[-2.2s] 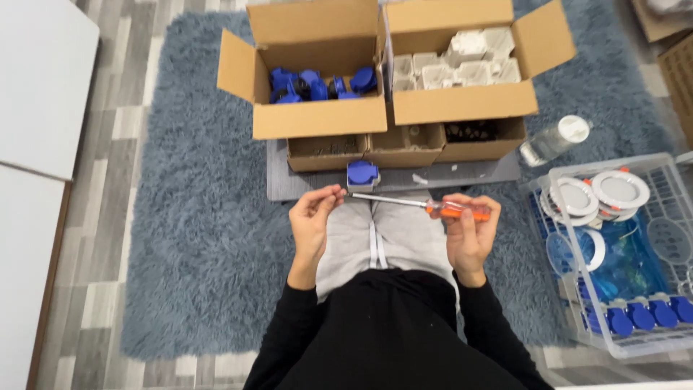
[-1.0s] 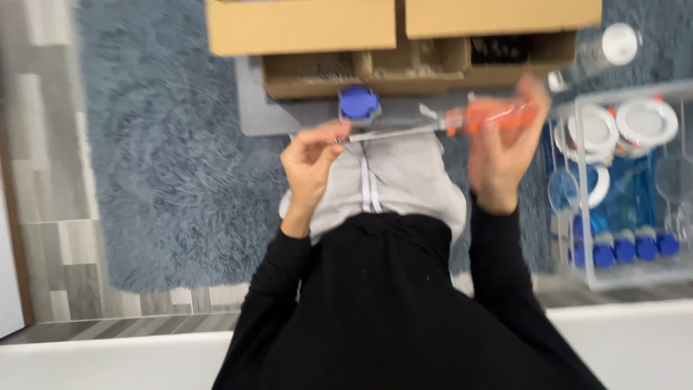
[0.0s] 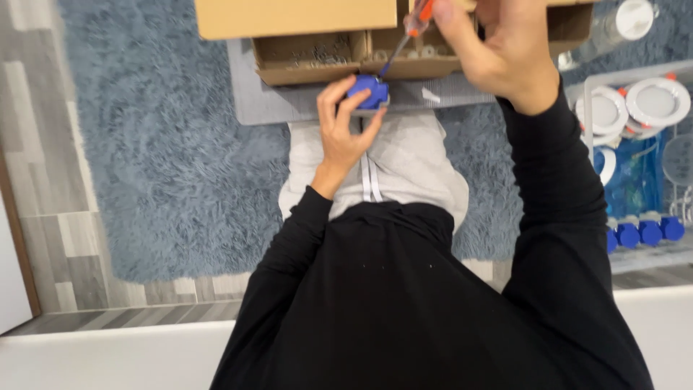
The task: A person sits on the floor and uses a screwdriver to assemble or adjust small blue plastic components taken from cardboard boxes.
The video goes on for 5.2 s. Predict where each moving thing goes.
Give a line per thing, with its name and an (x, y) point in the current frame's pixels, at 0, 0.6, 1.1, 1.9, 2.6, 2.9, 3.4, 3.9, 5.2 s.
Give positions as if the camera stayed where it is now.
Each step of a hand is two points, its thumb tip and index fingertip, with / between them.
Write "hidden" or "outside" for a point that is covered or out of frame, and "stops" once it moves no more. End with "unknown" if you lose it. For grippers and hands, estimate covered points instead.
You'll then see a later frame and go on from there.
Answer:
orange-handled screwdriver: hidden (422, 20) (412, 39) (417, 48) (411, 40) (416, 48) (410, 36) (417, 46) (411, 41)

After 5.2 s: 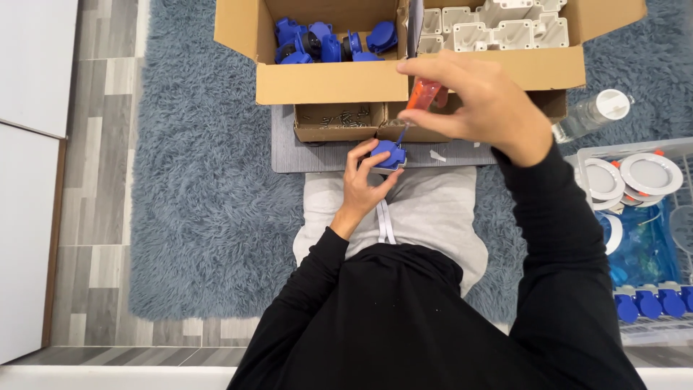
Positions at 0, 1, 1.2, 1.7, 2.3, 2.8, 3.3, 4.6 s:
orange-handled screwdriver: (418, 103) (419, 101) (420, 101) (420, 106) (417, 103) (419, 101) (419, 113) (382, 119)
right hand: (406, 112)/(401, 65) (394, 107)/(399, 59) (379, 102)/(404, 49) (418, 114)/(404, 58) (419, 116)/(394, 56) (394, 111)/(402, 59) (424, 124)/(403, 73) (377, 126)/(396, 111)

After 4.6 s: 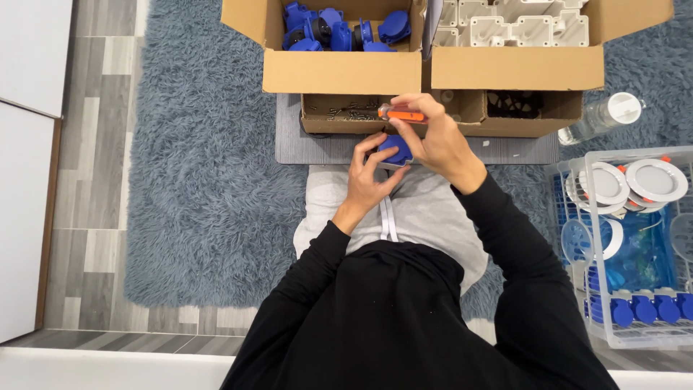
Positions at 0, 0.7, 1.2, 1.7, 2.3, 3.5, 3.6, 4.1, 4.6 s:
orange-handled screwdriver: (394, 113) (443, 129) (445, 130) (453, 127) (461, 132) (511, 132) (505, 138) (466, 131) (442, 133)
small metal screw: hidden (352, 111) (349, 109) (351, 106) (351, 114) (391, 166) (399, 172) (403, 157) hidden
left hand: (407, 164)/(396, 148) (379, 147)/(370, 132) (349, 113)/(351, 99) (343, 103)/(348, 98) (347, 110)/(349, 107) (396, 179)/(398, 147) (401, 182)/(402, 146) (405, 165)/(401, 142) (404, 166)/(400, 146)
right hand: (389, 120)/(410, 105) (462, 138)/(496, 131) (469, 138)/(503, 133) (479, 134)/(511, 128) (492, 138)/(529, 131) (532, 123)/(625, 80) (521, 126)/(606, 86) (470, 135)/(521, 96) (453, 143)/(463, 89)

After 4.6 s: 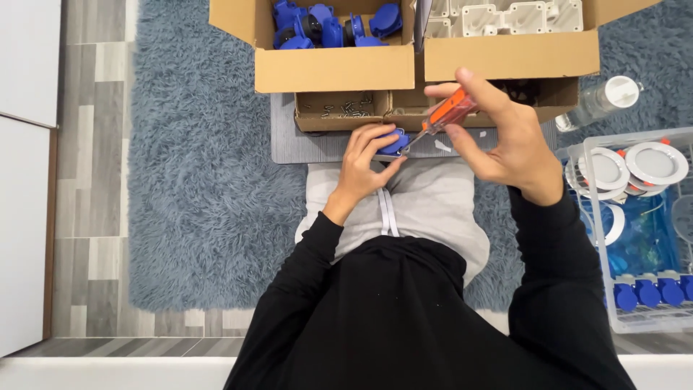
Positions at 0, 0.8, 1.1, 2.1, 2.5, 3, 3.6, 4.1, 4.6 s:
orange-handled screwdriver: (440, 119) (431, 127) (425, 122) (424, 124) (423, 119) (422, 123) (428, 122) (428, 119) (427, 132)
right hand: (451, 129)/(459, 72) (447, 142)/(416, 81) (412, 126)/(413, 84) (410, 125)/(410, 81) (400, 119)/(408, 69) (417, 127)/(408, 84) (435, 134)/(410, 78) (412, 127)/(416, 78) (440, 135)/(410, 75)

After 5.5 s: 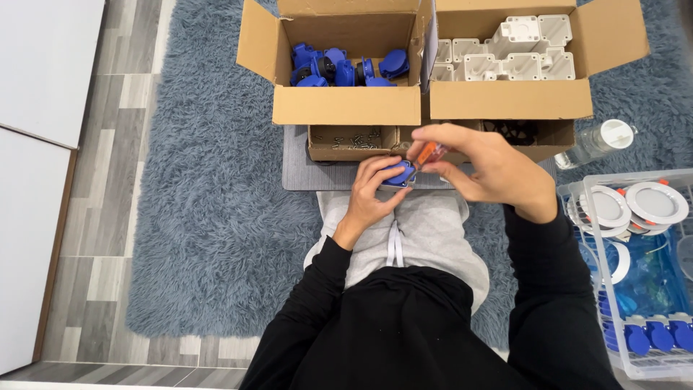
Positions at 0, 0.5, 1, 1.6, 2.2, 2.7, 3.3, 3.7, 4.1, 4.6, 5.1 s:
orange-handled screwdriver: (426, 156) (436, 161) (438, 143) (409, 139) (459, 169) (457, 193) (453, 202) (447, 205) (442, 205) (420, 205) (354, 188)
small metal screw: hidden hidden hidden hidden (369, 139) (360, 181) (363, 197) (357, 200) (359, 206) (363, 223) (373, 207)
left hand: (411, 187)/(405, 168) (412, 187)/(404, 169) (410, 182)/(407, 167) (410, 183)/(408, 168) (397, 183)/(386, 162) (368, 184)/(367, 167) (357, 199)/(360, 191) (351, 199)/(350, 197) (352, 205)/(352, 203) (399, 235)/(389, 196) (371, 200)/(352, 165)
right hand: (425, 167)/(414, 132) (429, 160)/(440, 118) (446, 147)/(486, 134) (406, 144)/(423, 131) (482, 179)/(520, 181) (485, 196)/(518, 192) (483, 204)/(511, 197) (478, 205)/(505, 197) (470, 205)/(498, 195) (428, 205)/(457, 171) (407, 196)/(418, 167)

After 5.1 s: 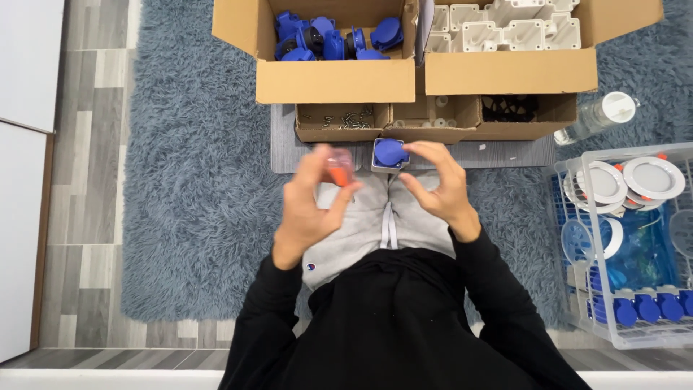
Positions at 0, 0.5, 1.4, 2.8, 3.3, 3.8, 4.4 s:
orange-handled screwdriver: (340, 170) (328, 142) (362, 133) (375, 133) stops
small metal screw: (361, 189) (374, 166) hidden hidden hidden hidden hidden
left hand: (359, 181)/(337, 146) (347, 150)/(286, 115) (377, 145)/(349, 107) (382, 131)/(382, 109) (380, 129)/(396, 104) (385, 138)/(404, 107) (396, 147)/(394, 104)
right hand: (397, 175)/(408, 145) (384, 166)/(394, 148) (384, 173)/(393, 149) (383, 177)/(392, 154) stops

